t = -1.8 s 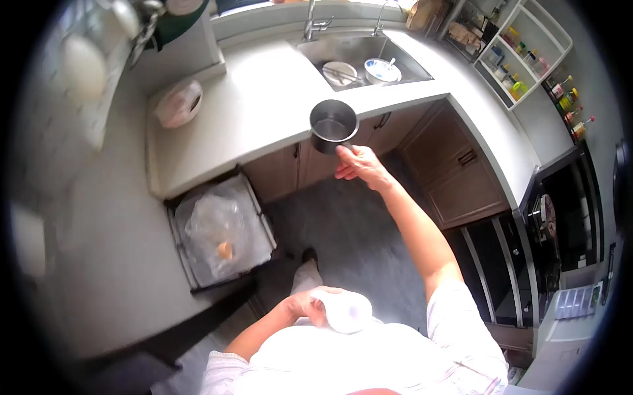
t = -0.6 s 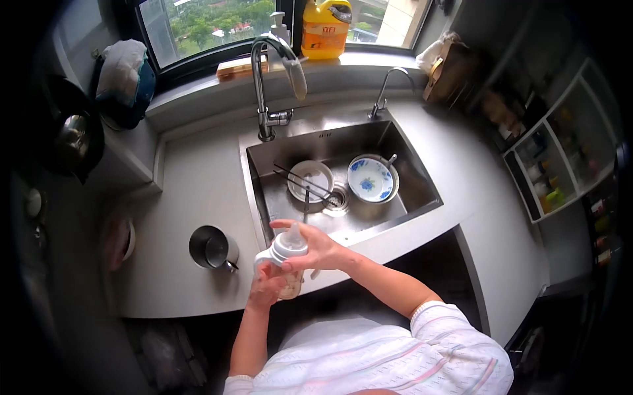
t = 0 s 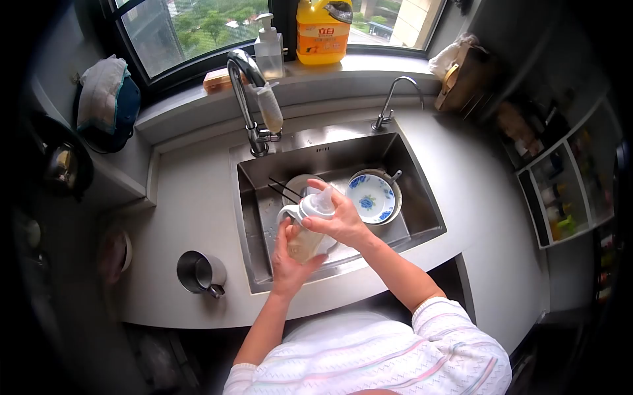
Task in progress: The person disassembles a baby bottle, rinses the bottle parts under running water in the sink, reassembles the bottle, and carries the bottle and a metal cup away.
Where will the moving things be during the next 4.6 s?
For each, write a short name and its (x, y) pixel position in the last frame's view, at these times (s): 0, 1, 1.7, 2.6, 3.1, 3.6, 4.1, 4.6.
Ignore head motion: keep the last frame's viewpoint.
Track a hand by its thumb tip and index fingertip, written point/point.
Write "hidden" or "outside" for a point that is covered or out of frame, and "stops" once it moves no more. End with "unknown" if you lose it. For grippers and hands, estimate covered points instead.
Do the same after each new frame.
stainless steel cup: (201, 273) (201, 273) (201, 273) (201, 273) (215, 255) (310, 188) (332, 181) (354, 181)
baby bottle with white handles: (307, 232) (323, 231) (314, 236) (250, 313) (185, 304) (282, 225) (308, 218) (300, 214)
bottle nipple with white screw ring: (320, 203) (439, 182) (433, 175) (448, 176) stops
left hand: (320, 256)/(292, 221) (329, 259)/(318, 209) (325, 258)/(302, 214) (256, 324)/(218, 298) (204, 314)/(159, 296) (290, 242)/(259, 206) (312, 238)/(288, 199) (309, 232)/(283, 198)
right hand: (303, 222)/(310, 182) (450, 167)/(432, 177) (433, 163)/(438, 178) (234, 283)/(229, 280) (231, 262)/(242, 273) (331, 200)/(344, 203) (349, 197)/(363, 198) (375, 194)/(383, 207)

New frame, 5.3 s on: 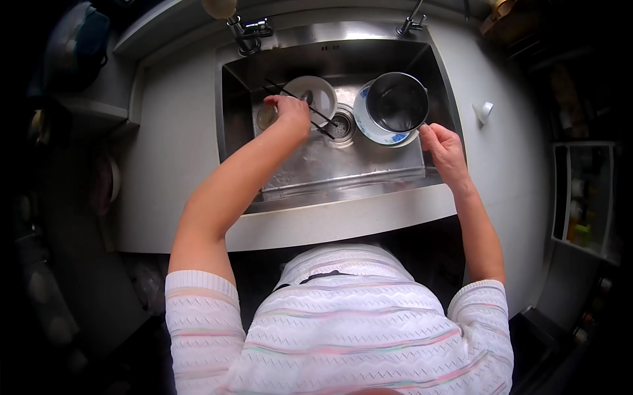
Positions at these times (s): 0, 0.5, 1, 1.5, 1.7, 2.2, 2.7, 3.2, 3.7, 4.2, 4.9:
stainless steel cup: (397, 103) (371, 103) (370, 88) (398, 102) (439, 122) (485, 140) (432, 96) (417, 77) (398, 71) (208, 115) (164, 188)
baby bottle with white handles: (269, 117) (328, 130) (332, 127) (318, 121) (313, 118) (360, 131) (384, 123) (373, 120) (362, 116) (342, 128) (324, 139)
left hand: (289, 128)/(296, 102) (323, 156)/(316, 102) (328, 153)/(316, 99) (320, 147)/(297, 95) (321, 145)/(298, 94) (357, 156)/(345, 102) (378, 150)/(369, 94) (370, 148)/(355, 90) (363, 142)/(339, 85) (341, 155)/(313, 109) (329, 162)/(302, 115)
right hand: (421, 126)/(425, 145) (391, 124)/(405, 131) (387, 122)/(402, 126) (424, 124)/(422, 144) (457, 147)/(452, 165) (490, 167)/(483, 183) (445, 129)/(456, 143) (431, 122)/(443, 127) (417, 123)/(428, 126) (225, 137)/(237, 152) (181, 212)/(184, 190)

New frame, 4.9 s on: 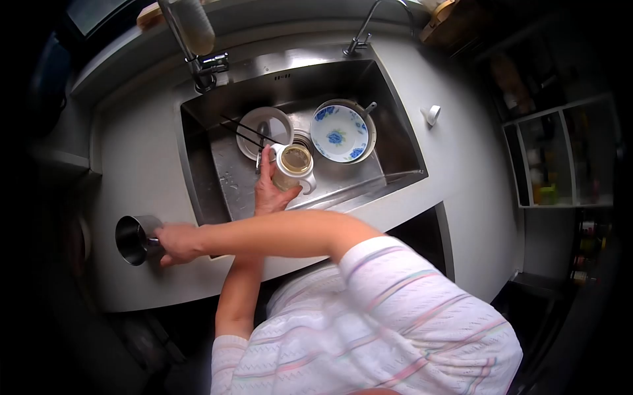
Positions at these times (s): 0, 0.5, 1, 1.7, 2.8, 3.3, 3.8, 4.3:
baby bottle with white handles: (292, 167) (311, 156) (328, 152) (312, 184) (312, 177) (278, 140) (259, 163) (254, 178)
bottle nipple with white screw ring: (431, 115) (424, 111) (383, 96) (317, 147) (322, 130) (293, 117) (275, 147) (271, 166)
left hand: (300, 188)/(267, 146) (319, 176)/(285, 132) (333, 173)/(303, 129) (305, 208)/(320, 156) (298, 195)/(325, 154) (280, 161)/(261, 126) (257, 183)/(248, 161) (255, 186)/(245, 165)
right hand: (165, 262)/(162, 239) (421, 120)/(427, 101) (393, 93)/(385, 87) (339, 164)/(304, 125) (358, 156)/(290, 120) (293, 123)/(294, 117) (351, 159)/(346, 156) (362, 150)/(356, 150)

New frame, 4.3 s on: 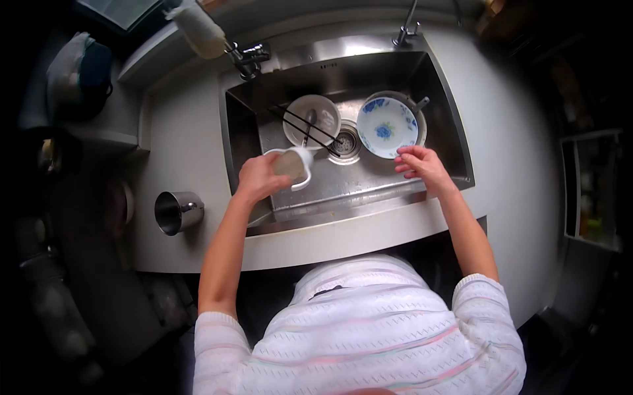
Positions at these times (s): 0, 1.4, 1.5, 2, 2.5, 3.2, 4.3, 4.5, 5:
baby bottle with white handles: (289, 167) (294, 164) (295, 156) (308, 156) (312, 157) (301, 162) (284, 165) (284, 164) (286, 170)
bottle nipple with white screw ring: (306, 157) (310, 149) (308, 140) (324, 135) (322, 133) (307, 139) (288, 135) (288, 135) (298, 138)
left hand: (288, 176)/(282, 153) (292, 175)/(283, 153) (293, 177)/(280, 154) (313, 175)/(294, 145) (316, 179)/(297, 148) (312, 177)/(287, 149) (294, 178)/(265, 155) (292, 171)/(260, 144) (298, 191)/(252, 152)
right hand: (403, 150)/(398, 148) (400, 162)/(394, 161) (397, 163)/(392, 162) (336, 155)/(331, 160) (328, 156)/(322, 170) (314, 156)/(309, 168) (295, 154)/(293, 167) (297, 156)/(296, 169) (292, 140)/(291, 139)

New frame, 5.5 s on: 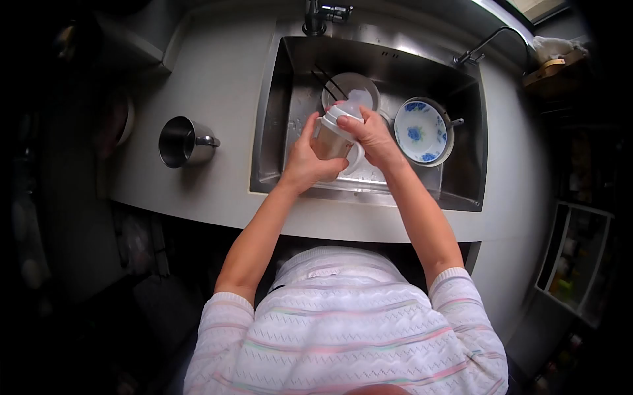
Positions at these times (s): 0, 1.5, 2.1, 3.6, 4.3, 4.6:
baby bottle with white handles: (333, 140) (331, 143) (328, 140) (333, 139) (339, 111) (317, 118)
bottle nipple with white screw ring: (345, 115) (349, 115) (345, 130) (361, 113) (378, 118) (387, 123)
left hand: (347, 162)/(317, 113) (336, 157)/(329, 119) (329, 158)/(310, 118) (329, 137)/(339, 138) (317, 127)/(340, 80) (304, 129)/(313, 84)
right hand: (340, 117)/(335, 107) (352, 122)/(348, 102) (346, 120)/(339, 130) (369, 111)/(353, 110) (368, 119)/(381, 121) (390, 133)/(399, 115)

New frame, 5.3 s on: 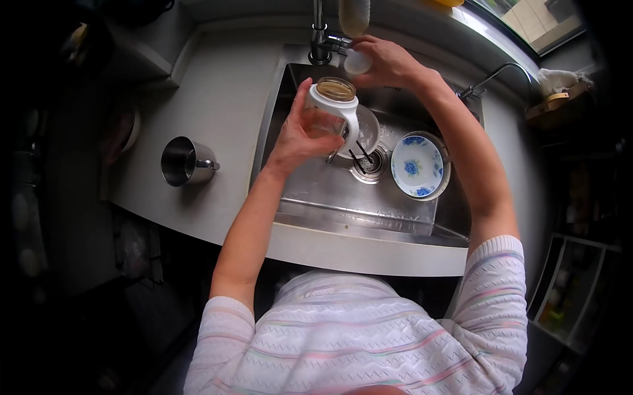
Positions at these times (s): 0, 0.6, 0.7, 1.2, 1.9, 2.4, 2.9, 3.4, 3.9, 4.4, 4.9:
baby bottle with white handles: (329, 111) (338, 103) (338, 105) (336, 116) (338, 119) (330, 122) (312, 133) (312, 136) (332, 127) (338, 128) (342, 144)
bottle nipple with white screw ring: (357, 62) (381, 102) (380, 112) (374, 121) (365, 121) (353, 126) (340, 131) (341, 138) (371, 136) (363, 144) (379, 174)
left hand: (340, 143)/(313, 80) (349, 130)/(319, 72) (349, 132)/(320, 75) (346, 141)/(325, 86) (350, 144)/(324, 90) (342, 144)/(313, 91) (322, 153)/(294, 105) (323, 156)/(296, 107) (338, 149)/(321, 100) (340, 145)/(337, 102) (331, 163)/(345, 120)
right hand: (357, 81)/(356, 54) (380, 100)/(370, 98) (382, 109)/(371, 107) (385, 114)/(369, 115) (371, 109)/(356, 109) (353, 92)/(335, 97) (339, 97)/(328, 111) (333, 100)/(329, 123) (360, 101)/(358, 110) (366, 107)/(352, 110) (352, 173)/(340, 160)

